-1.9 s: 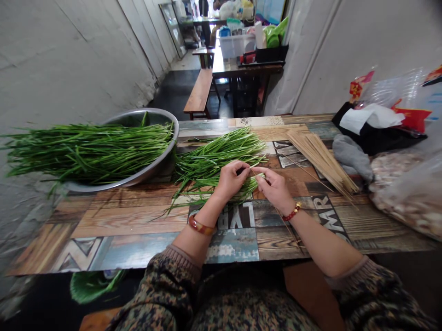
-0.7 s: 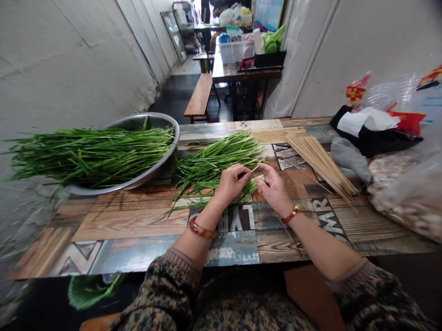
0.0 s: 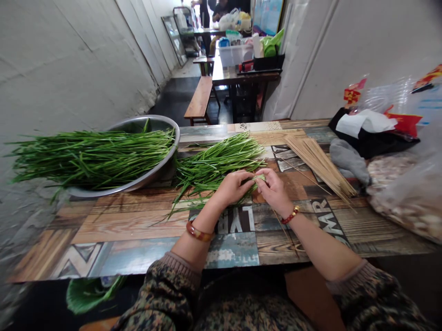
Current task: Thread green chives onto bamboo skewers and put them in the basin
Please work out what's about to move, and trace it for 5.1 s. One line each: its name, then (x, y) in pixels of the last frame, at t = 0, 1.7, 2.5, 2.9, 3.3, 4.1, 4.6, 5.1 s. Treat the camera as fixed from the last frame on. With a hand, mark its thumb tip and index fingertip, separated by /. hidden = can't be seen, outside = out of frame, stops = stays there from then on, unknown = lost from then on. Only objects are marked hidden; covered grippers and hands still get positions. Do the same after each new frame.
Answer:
green chive stalk: hidden hidden (208, 189) (214, 186) (216, 194) stops
left hand: (254, 182)/(258, 179) (239, 158)/(240, 157) (241, 173)/(243, 174) (252, 173)/(252, 173) (251, 174)/(253, 176) stops

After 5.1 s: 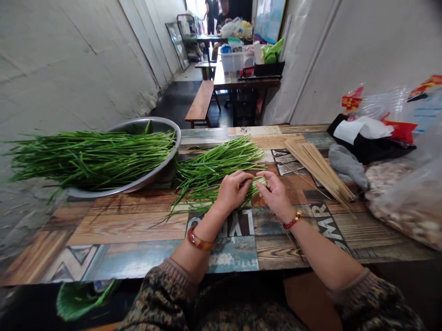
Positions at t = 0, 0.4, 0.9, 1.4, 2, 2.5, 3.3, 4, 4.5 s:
bamboo skewer with threaded chives: (255, 188) (254, 189) (246, 192) (248, 193) (254, 189) stops
green chive stalk: hidden hidden hidden (212, 185) (217, 189) (217, 192) (216, 190) (216, 193) (216, 197)
left hand: (251, 180)/(255, 180) (250, 182)/(256, 182) (230, 175)/(234, 175) (243, 182)/(240, 183) (251, 176)/(252, 178) (250, 175)/(253, 176) (250, 176)/(254, 177) (252, 179)/(254, 181) (255, 181)/(258, 179)
right hand: (257, 184)/(257, 176) (256, 184)/(257, 180) (252, 189)/(252, 184) (252, 190)/(252, 184) (258, 185)/(256, 178) (256, 185)/(252, 178) (257, 184)/(252, 177) (257, 185)/(256, 178) (257, 185)/(258, 178)

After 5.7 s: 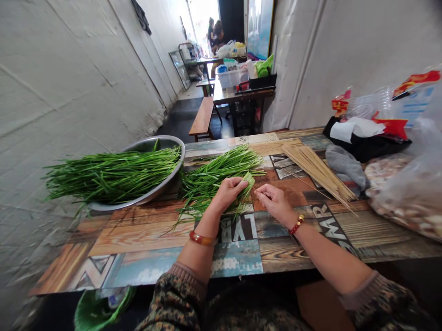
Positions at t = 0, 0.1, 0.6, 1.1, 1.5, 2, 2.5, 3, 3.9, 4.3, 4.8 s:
bamboo skewer with threaded chives: (245, 187) (246, 186) (245, 189) (247, 192) (248, 193) (247, 196) (246, 198) (246, 196) (248, 197) stops
green chive stalk: hidden hidden hidden hidden hidden hidden hidden (210, 184) (204, 198) stops
left hand: (251, 183)/(245, 192) (251, 183)/(243, 193) (247, 181)/(245, 188) (251, 182)/(248, 194) (252, 183)/(248, 195) (252, 186)/(247, 199) (233, 181)/(235, 182) (211, 186)/(214, 187) (246, 185)/(249, 184) (245, 186)/(247, 183) (247, 185)/(248, 186)
right hand: (255, 193)/(257, 198) (256, 194)/(257, 198) (254, 196)/(256, 200) (255, 194)/(256, 200) (255, 195)/(256, 202) (253, 196)/(256, 201) (254, 193)/(255, 192) (254, 191)/(254, 186) (254, 191)/(251, 187) stops

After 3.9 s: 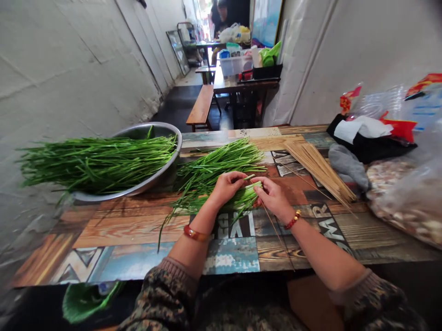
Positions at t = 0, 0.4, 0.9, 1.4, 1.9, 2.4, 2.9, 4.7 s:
left hand: (245, 182)/(249, 181) (244, 182)/(246, 179) (246, 182)/(247, 183) (247, 182)/(246, 183) (247, 182)/(247, 183) (248, 182)/(247, 183) (247, 182)/(247, 184) (226, 173)/(231, 172)

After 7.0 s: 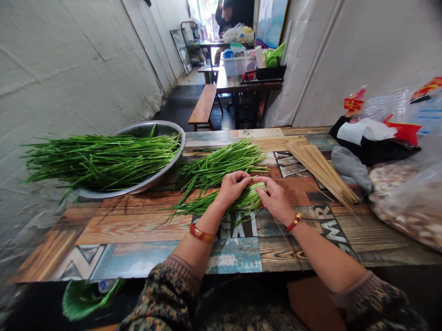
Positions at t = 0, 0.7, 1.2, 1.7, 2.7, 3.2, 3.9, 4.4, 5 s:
bamboo skewer with threaded chives: (251, 194) (251, 194) (251, 195) (251, 195) (250, 195) (251, 195) (248, 199) (246, 204) (248, 199)
left hand: (252, 179)/(253, 182) (253, 179)/(252, 182) (255, 180)/(253, 184) (254, 181)/(252, 185) (253, 182)/(254, 187) (253, 185)/(252, 187) (236, 178)/(239, 179) (238, 187)/(239, 181) (231, 182)/(238, 179)

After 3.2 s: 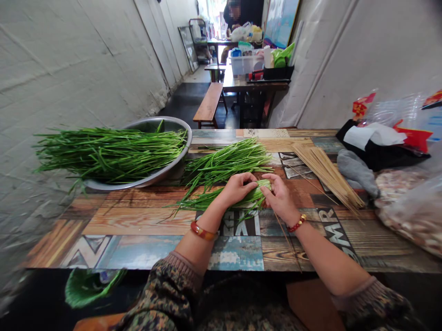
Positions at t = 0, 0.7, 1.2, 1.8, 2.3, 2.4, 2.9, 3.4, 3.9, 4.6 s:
bamboo skewer with threaded chives: (256, 194) (252, 197) (250, 202) (252, 198) (253, 194) (253, 194) (253, 194) (253, 194) (255, 193) (257, 194)
green chive stalk: hidden hidden hidden hidden hidden hidden (227, 174) (226, 177) (221, 183) (222, 189)
left hand: (258, 184)/(257, 186) (241, 176)/(244, 178) (242, 185)/(243, 180) (236, 180)/(242, 178) (240, 174)/(245, 172) (241, 177)/(247, 176) (245, 173)/(245, 175) (246, 179)/(247, 180) (249, 175)/(251, 177) (256, 179)/(260, 180)

